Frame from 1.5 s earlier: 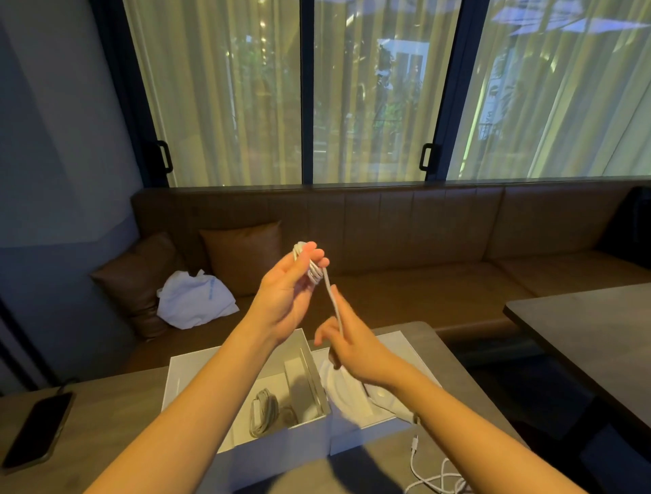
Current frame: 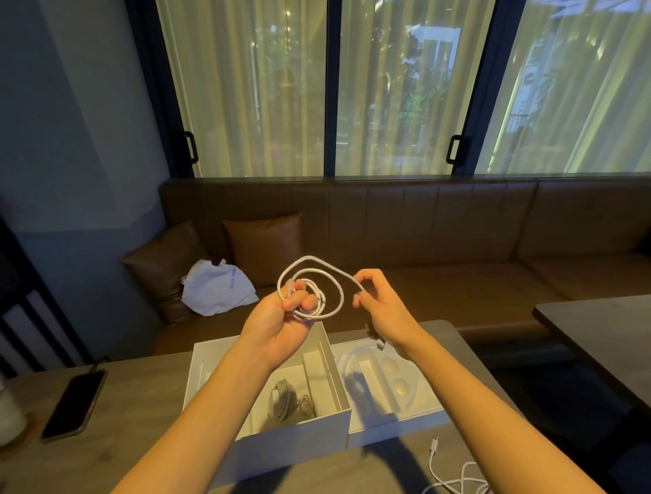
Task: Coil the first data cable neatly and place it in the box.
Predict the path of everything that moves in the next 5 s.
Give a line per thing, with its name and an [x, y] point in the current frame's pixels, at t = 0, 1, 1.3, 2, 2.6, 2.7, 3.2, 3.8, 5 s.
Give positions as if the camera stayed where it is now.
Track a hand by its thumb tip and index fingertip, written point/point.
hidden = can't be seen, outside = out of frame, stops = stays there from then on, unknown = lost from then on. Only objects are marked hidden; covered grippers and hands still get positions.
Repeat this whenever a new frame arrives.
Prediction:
white data cable: [310, 289] [317, 299] [296, 298] [340, 330] [336, 327] [341, 319] [333, 310] [316, 330] [287, 360]
left hand: [295, 284]/[305, 282] [288, 271]/[313, 281] [279, 263]/[299, 274] [334, 290]/[357, 328] [324, 281]/[342, 316] [333, 282]/[350, 315] [332, 297]/[332, 296] [314, 333]/[314, 338] [289, 360]/[293, 352]
right hand: [357, 292]/[348, 282] [341, 301]/[325, 318] [331, 338]/[305, 347] [340, 286]/[335, 297] [327, 311]/[321, 300] [334, 306]/[327, 297] [338, 301]/[335, 291] [318, 327]/[323, 308] [303, 376]/[293, 358]

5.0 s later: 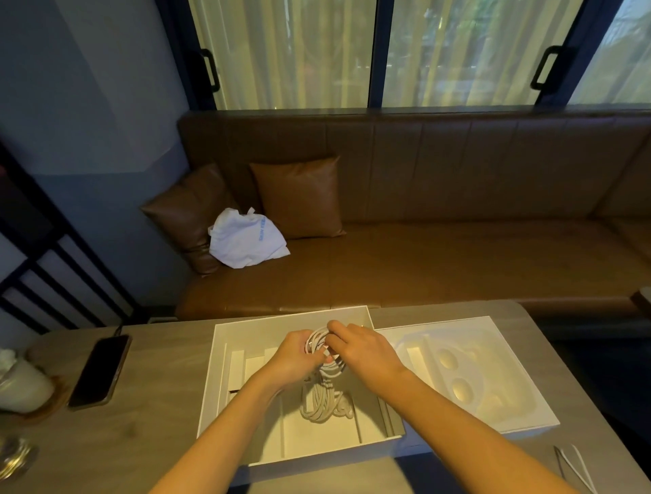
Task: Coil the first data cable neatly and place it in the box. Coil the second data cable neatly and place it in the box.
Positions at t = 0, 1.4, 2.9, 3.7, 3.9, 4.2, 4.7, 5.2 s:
white data cable: [323, 351] [326, 361] [337, 384] stops
white data cable: [575, 466] [575, 466] [617, 484] [554, 338] [581, 325] [552, 321] [485, 290] [498, 274]
left hand: [326, 356]/[332, 347] [315, 345]/[305, 345] [617, 491]/outside [580, 336]/[596, 310] [614, 382]/outside outside [524, 316]/[555, 331] [589, 289]/[628, 277]
right hand: [343, 376]/[332, 353] [351, 344]/[340, 323] outside outside/[646, 396] outside outside/[645, 303] [582, 344]/[558, 329] [539, 338]/[525, 365]

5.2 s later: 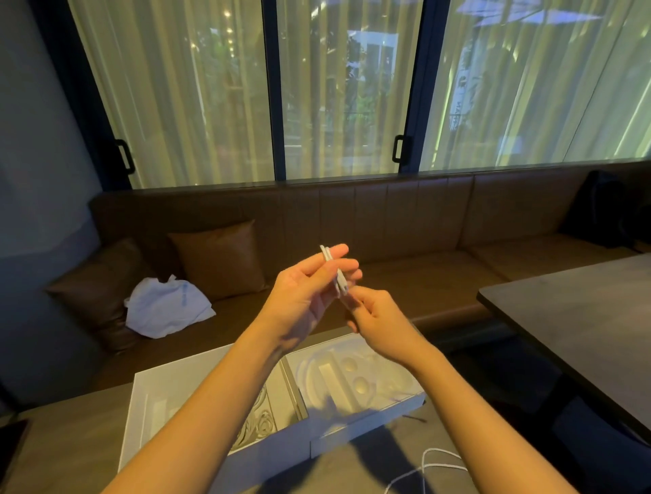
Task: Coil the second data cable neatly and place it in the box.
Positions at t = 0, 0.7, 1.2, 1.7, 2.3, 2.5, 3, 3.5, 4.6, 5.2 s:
white data cable: [337, 275] [340, 294] [312, 301] [329, 304] [331, 306] [338, 320] [347, 338] [323, 336] [311, 345] [235, 352]
left hand: [336, 258]/[348, 250] [341, 301]/[355, 318] [333, 307]/[340, 310] [322, 284]/[335, 295] [335, 300]/[344, 311] [339, 308]/[346, 333] [338, 309]/[345, 335] [325, 304]/[323, 328] [310, 322]/[315, 339] [239, 341]/[238, 338]
right hand: [341, 297]/[335, 313] [360, 285]/[347, 281] [332, 331]/[325, 329] [338, 306]/[335, 296] [334, 315]/[328, 334] [342, 306]/[339, 329] [339, 309]/[328, 315] [319, 330]/[321, 323] [316, 341]/[309, 321] [254, 353]/[241, 339]

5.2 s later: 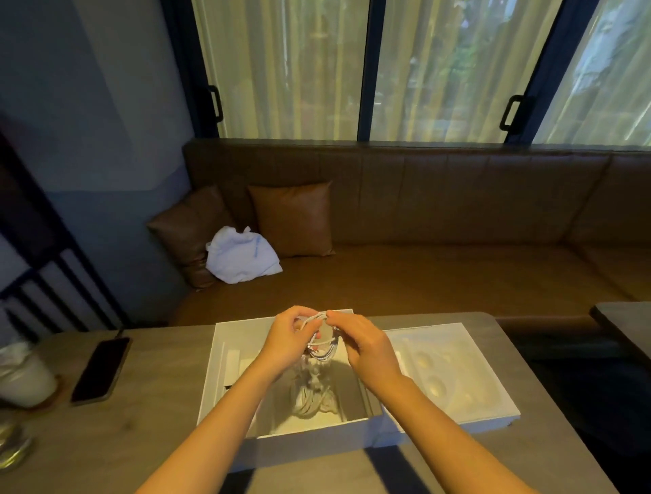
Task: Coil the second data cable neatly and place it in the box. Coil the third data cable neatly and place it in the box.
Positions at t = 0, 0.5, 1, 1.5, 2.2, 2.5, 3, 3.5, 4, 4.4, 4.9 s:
white data cable: [319, 334] [284, 346] [289, 361] [312, 376] [312, 376] [312, 376] [312, 376] [312, 376] [312, 376] hidden hidden
white data cable: outside outside outside outside outside outside outside [600, 414] [550, 399] [518, 412] [532, 369]
left hand: [319, 319]/[317, 314] [284, 353]/[280, 343] [283, 356]/[278, 353] [318, 329]/[324, 326] outside outside [597, 380]/[610, 391] [528, 370]/[539, 394] [477, 300]/[479, 314] [468, 299]/[481, 334] [477, 320]/[491, 325]
right hand: [334, 335]/[322, 317] [293, 348]/[290, 347] [314, 371]/[296, 356] [331, 342]/[321, 332] outside outside [540, 457]/[534, 462] [599, 356]/[574, 350] [503, 325]/[494, 301] [470, 336]/[449, 328] [473, 324]/[460, 329]

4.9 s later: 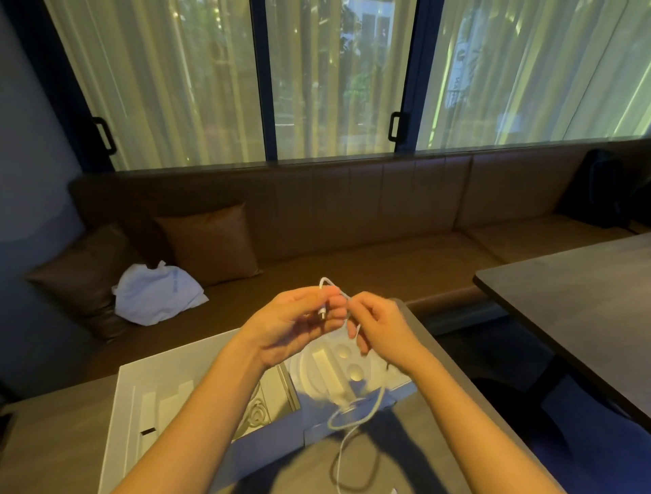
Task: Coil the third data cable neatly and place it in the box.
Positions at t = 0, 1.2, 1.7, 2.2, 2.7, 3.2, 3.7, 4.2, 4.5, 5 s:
white data cable: [351, 321] [340, 331] [314, 280] [321, 270] [359, 330] [326, 268] [347, 318] [331, 272] [358, 324] [319, 283]
left hand: [335, 298]/[346, 299] [353, 337]/[363, 324] [312, 255]/[310, 241] [323, 267]/[329, 253] [361, 317]/[385, 330] [331, 266]/[341, 256] [347, 302]/[363, 332] [348, 277]/[352, 270] [357, 325]/[348, 351] [307, 262]/[323, 255]
right hand: [347, 304]/[340, 311] [351, 310]/[344, 309] [359, 351]/[336, 324] [366, 331]/[364, 343] [376, 281]/[370, 280] [346, 343]/[339, 331] [358, 294]/[350, 289] [347, 331]/[330, 308] [367, 324]/[360, 316] [332, 297]/[326, 303]

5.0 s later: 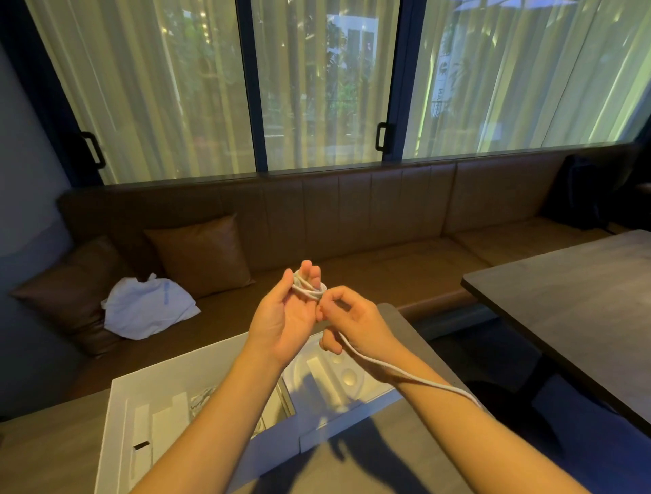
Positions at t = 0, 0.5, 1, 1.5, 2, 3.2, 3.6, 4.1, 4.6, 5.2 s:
white data cable: [309, 287] [340, 342] [338, 352] [316, 306] [328, 315] [336, 317] [330, 315] [329, 310] [319, 322] [317, 320]
left hand: [298, 268]/[313, 261] [341, 319]/[339, 342] [334, 313]/[351, 359] [304, 278]/[335, 280] [317, 293]/[353, 307] [314, 324]/[322, 316] [307, 317]/[317, 313] [307, 316]/[310, 309] [326, 341]/[322, 323] [311, 314]/[314, 314]
right hand: [323, 301]/[317, 307] [349, 323]/[334, 326] [353, 317]/[339, 319] [329, 337]/[319, 326] [322, 323]/[330, 318] [318, 312]/[331, 294] [313, 308]/[326, 292] [316, 297]/[329, 283] [306, 308]/[315, 295] [326, 313]/[323, 299]

